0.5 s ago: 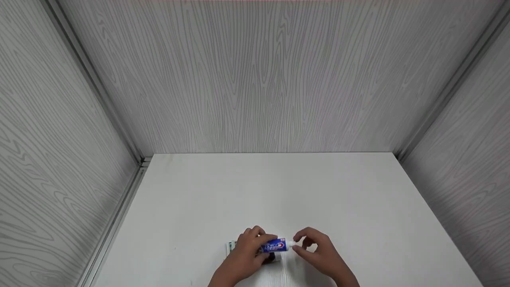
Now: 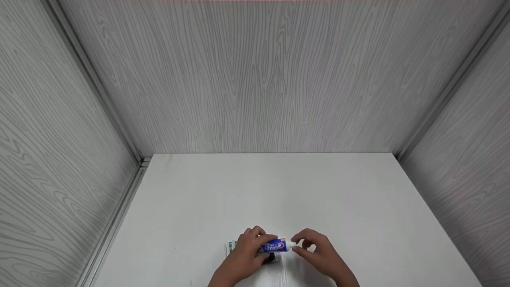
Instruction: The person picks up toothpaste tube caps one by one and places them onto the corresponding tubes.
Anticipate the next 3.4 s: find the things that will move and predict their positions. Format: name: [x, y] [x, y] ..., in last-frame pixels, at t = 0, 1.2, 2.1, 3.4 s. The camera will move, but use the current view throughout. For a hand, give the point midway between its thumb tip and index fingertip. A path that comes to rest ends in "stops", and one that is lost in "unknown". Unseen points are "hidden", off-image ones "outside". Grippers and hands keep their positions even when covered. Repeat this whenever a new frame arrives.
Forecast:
blue and green toothpaste tube: [262, 246] [263, 246] [250, 235] [241, 231]
white toothpaste cap: [292, 244] [294, 244] [277, 231] [265, 228]
left hand: [271, 241] [272, 240] [256, 231] [245, 226]

